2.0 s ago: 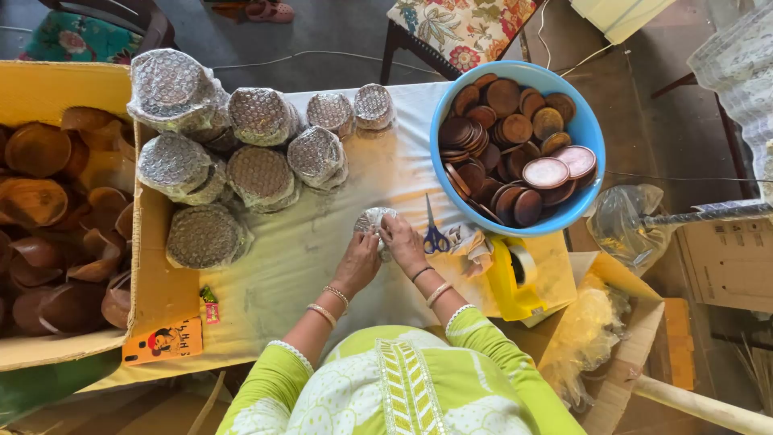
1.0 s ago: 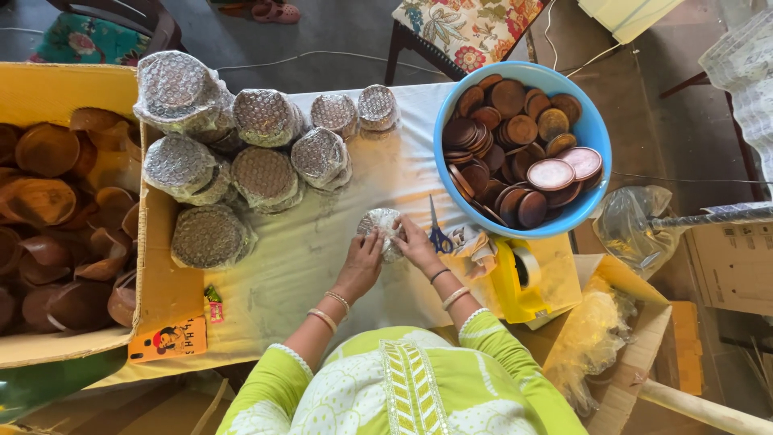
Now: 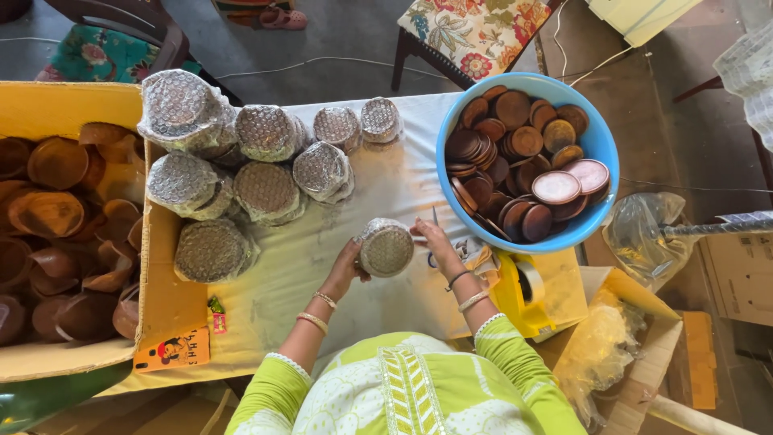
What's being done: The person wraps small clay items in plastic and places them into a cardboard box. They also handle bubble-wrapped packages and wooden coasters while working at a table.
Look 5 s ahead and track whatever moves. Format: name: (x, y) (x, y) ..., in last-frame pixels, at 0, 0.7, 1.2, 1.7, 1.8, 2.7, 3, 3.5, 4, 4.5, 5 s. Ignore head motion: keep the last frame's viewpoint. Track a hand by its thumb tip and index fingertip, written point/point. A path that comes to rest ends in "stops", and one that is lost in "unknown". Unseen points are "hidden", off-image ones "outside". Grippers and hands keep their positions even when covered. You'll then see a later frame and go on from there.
bubble-wrapped round clay dish: (385, 248) (382, 242) (407, 205) (398, 179) (393, 177) (387, 172) stops
narrow bubble-wrapped stack: (379, 121) (379, 121) (379, 121) (379, 121) (379, 121) (379, 121) (379, 121) (379, 121) (379, 121) (381, 120) (399, 123)
left hand: (358, 240)/(369, 243) (355, 236)/(365, 240) (343, 273)/(333, 255) (341, 286)/(332, 263) (341, 286)/(332, 262) (341, 284)/(332, 262) (341, 277)/(335, 264) (342, 266)/(336, 244) stops
right hand: (418, 219)/(410, 229) (407, 246)/(409, 231) (430, 218)/(434, 209) (407, 198)/(414, 194) (401, 198)/(408, 193) (396, 198)/(404, 197) (410, 205)/(417, 198) (406, 159)/(413, 150) (395, 169)/(410, 160) (372, 154)/(400, 100) (386, 149)/(412, 108)

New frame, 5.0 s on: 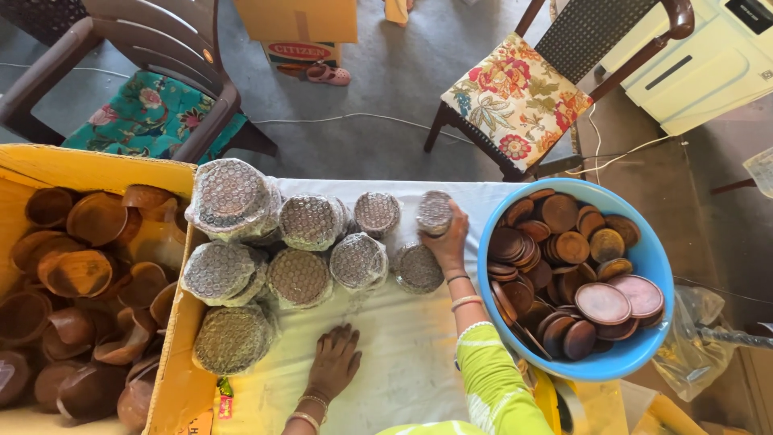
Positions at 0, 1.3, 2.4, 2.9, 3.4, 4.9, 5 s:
bubble-wrapped round clay dish: (418, 268) (418, 268) (418, 268) (418, 268) (418, 268) (387, 215) (383, 215)
narrow bubble-wrapped stack: (435, 213) (459, 216) stops
small bubble-wrapped bundle: (376, 214) (377, 211) (422, 291) (410, 343) stops
right hand: (417, 234)/(450, 200) (382, 207)/(388, 197) (447, 295)/(440, 274) (426, 318)/(425, 303) (422, 273)/(443, 255) (396, 221)/(418, 210) (392, 221)/(409, 204)

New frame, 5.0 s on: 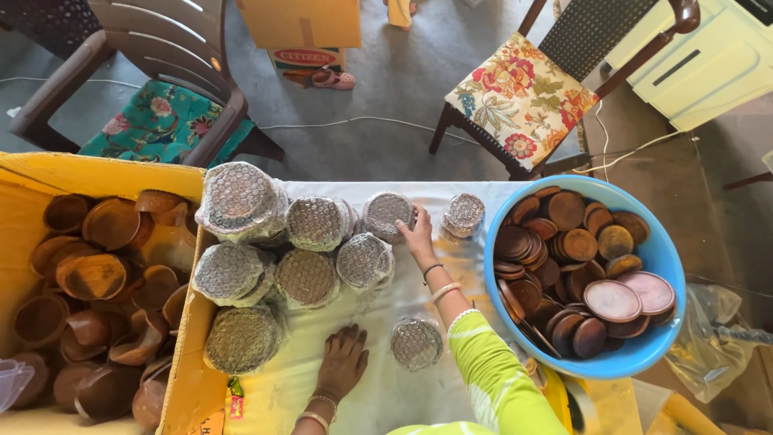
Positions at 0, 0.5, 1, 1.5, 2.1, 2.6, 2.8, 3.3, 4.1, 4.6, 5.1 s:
small bubble-wrapped bundle: (415, 343) (415, 343) (415, 343) (415, 343) (410, 349) (428, 266) (419, 259) (418, 256) (427, 268) stops
left hand: (367, 353)/(363, 330) (366, 354)/(362, 331) (366, 355)/(362, 332) (365, 351)/(362, 329) (365, 350)/(362, 328) (363, 350)/(360, 328) (363, 349)/(360, 327) (363, 349)/(360, 328) (370, 355)/(367, 333) outside (127, 390)/(122, 393)
right hand: (397, 222)/(414, 205) (448, 249)/(462, 249) (443, 235)/(488, 228) (434, 303)/(428, 291) (418, 356)/(417, 325) (439, 267)/(443, 251) (428, 261)/(437, 248) (424, 256)/(434, 240) (436, 336)/(455, 307) (436, 347)/(438, 321) (446, 344)/(447, 319)

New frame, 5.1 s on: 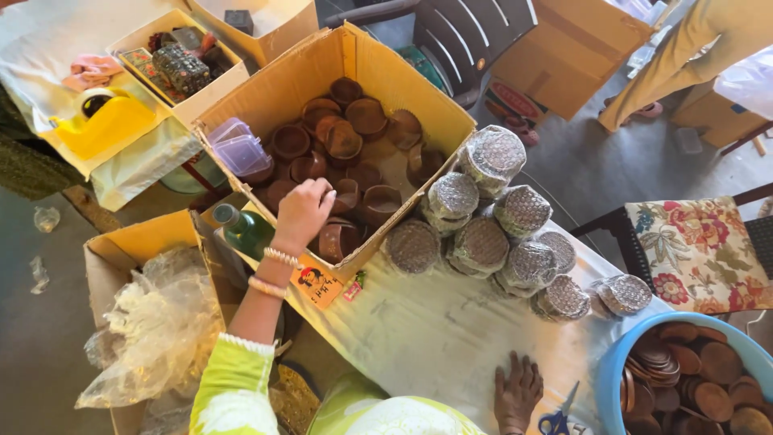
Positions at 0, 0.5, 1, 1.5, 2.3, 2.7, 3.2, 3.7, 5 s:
shallow brown clay bowl: (366, 116) (366, 116) (366, 116) (370, 118) (376, 84) (394, 223) (475, 331) (491, 345) (501, 334)
white wiping cloth: (573, 422) (573, 422) (573, 422) (573, 422) (573, 422) (573, 422) (571, 415) (544, 346) (510, 328)
left hand: (334, 191)/(326, 192) (368, 209)/(358, 203) (378, 151)/(374, 137) (374, 137)/(373, 137) (355, 57)/(363, 66) (370, 184)/(379, 188) (461, 301)/(466, 310) (485, 310)/(499, 333) (484, 301)/(512, 298)
right hand: (498, 369)/(515, 352) (500, 371)/(516, 355) (495, 361)/(511, 345) (497, 368)/(512, 357) (497, 359)/(513, 343) (515, 383)/(530, 375) (550, 416)/(567, 405) (502, 345)/(522, 333) (478, 370)/(489, 333)

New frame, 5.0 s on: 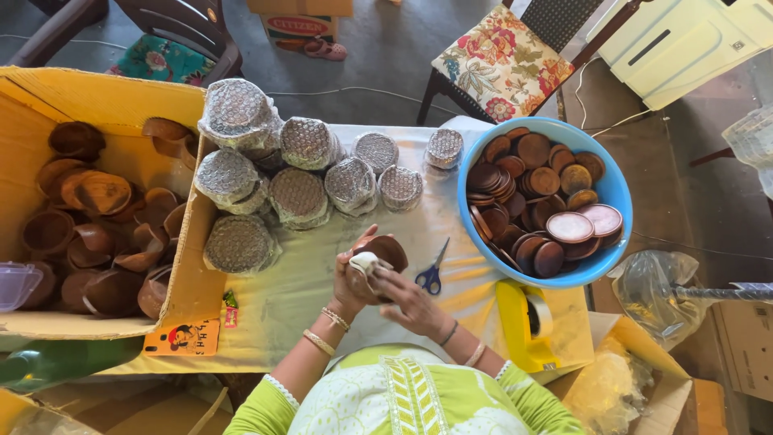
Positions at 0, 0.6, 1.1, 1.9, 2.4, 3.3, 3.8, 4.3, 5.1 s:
shallow brown clay bowl: (378, 266) (379, 268) (374, 269) (369, 267) (396, 272) (394, 270) (392, 250) (377, 262) (382, 269)
white wiping cloth: (366, 266) (378, 275) (380, 264) (376, 256) (416, 247) (417, 269) (385, 245) (434, 272) (443, 245)
left hand: (349, 249)/(376, 224) (364, 263)/(383, 231) (360, 248)/(378, 237) (350, 245)/(371, 259) (355, 241)/(373, 248) (380, 262)/(380, 239) (383, 252)/(379, 231) (363, 246)/(364, 231) (368, 251)/(369, 237)
right hand: (380, 309)/(374, 269) (367, 286)/(371, 260) (383, 283)/(388, 263) (379, 264)/(387, 242) (441, 249)/(428, 241) (416, 282)/(421, 272) (370, 280)/(384, 246) (432, 277)/(431, 271) (455, 239)/(443, 243)

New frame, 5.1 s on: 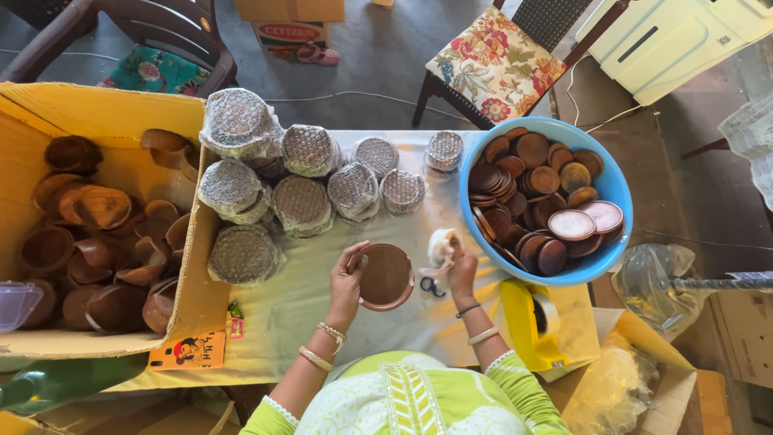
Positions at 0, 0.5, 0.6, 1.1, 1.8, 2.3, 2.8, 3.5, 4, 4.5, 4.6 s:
shallow brown clay bowl: (382, 277) (391, 284) (387, 284) (398, 261) (396, 273) (399, 267) (392, 252) (397, 261) (394, 271) (430, 263) (430, 263)
white wiping cloth: (441, 249) (412, 260) (411, 259) (432, 263) (393, 284) (391, 281) (388, 279) (407, 302) (481, 288) (475, 297) (474, 300)
left hand: (366, 258)/(367, 245) (381, 264)/(382, 248) (377, 266)/(382, 249) (394, 278)/(373, 241) (375, 267)/(372, 250) (381, 263)/(377, 242) (375, 256)/(366, 231) (376, 267)/(374, 246) (376, 271)/(370, 250) (487, 264)/(497, 253) (531, 264)/(548, 255)
right hand: (453, 242)/(440, 246) (418, 251)/(403, 260) (421, 257)/(403, 257) (424, 263)/(436, 247) (388, 293)/(387, 282) (394, 301)/(387, 287) (392, 291)/(384, 277) (431, 278)/(408, 275) (481, 294)/(489, 286) (478, 304)/(488, 289) (476, 304)/(486, 291)

